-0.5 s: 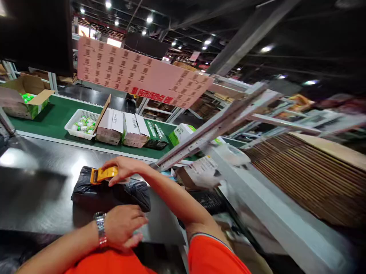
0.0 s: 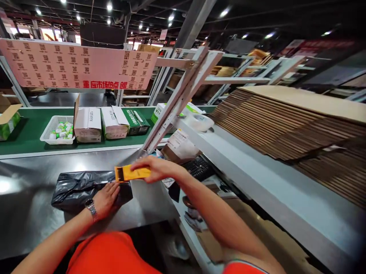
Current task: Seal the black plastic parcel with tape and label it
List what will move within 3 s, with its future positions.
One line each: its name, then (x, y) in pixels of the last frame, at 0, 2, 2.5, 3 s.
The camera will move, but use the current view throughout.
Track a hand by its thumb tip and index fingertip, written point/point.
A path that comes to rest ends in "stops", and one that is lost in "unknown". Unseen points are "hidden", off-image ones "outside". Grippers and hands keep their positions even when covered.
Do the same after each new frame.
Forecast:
black plastic parcel: (89, 190) hidden hidden (101, 192)
yellow tape dispenser with tape roll: (132, 174) (125, 187) (128, 211) (131, 243)
right hand: (147, 179)/(131, 171) (128, 184)/(126, 181) unknown

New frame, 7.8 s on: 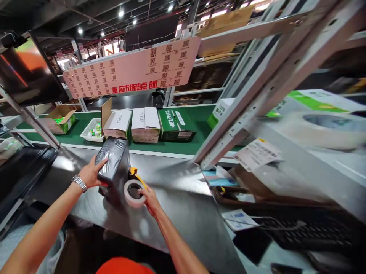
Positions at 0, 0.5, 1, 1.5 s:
black plastic parcel: (113, 164) (105, 166) (97, 169) (98, 169)
yellow tape dispenser with tape roll: hidden (122, 209) (87, 230) (89, 236)

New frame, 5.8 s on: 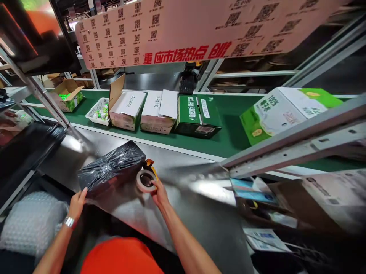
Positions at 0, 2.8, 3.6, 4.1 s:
black plastic parcel: (112, 169) (129, 190) (120, 186) (120, 186)
yellow tape dispenser with tape roll: (147, 177) (213, 195) stops
left hand: (90, 187)/(89, 194) (101, 211)/(96, 196) (131, 200)/(132, 184) (131, 197)/(133, 183)
right hand: (151, 181)/(151, 176) (174, 196)/(160, 193) (261, 196)/(256, 194) unknown

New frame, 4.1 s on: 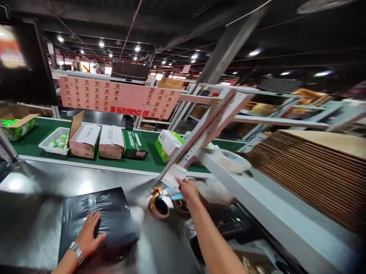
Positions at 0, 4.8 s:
left hand: (105, 234)/(103, 216) (104, 260)/(109, 260)

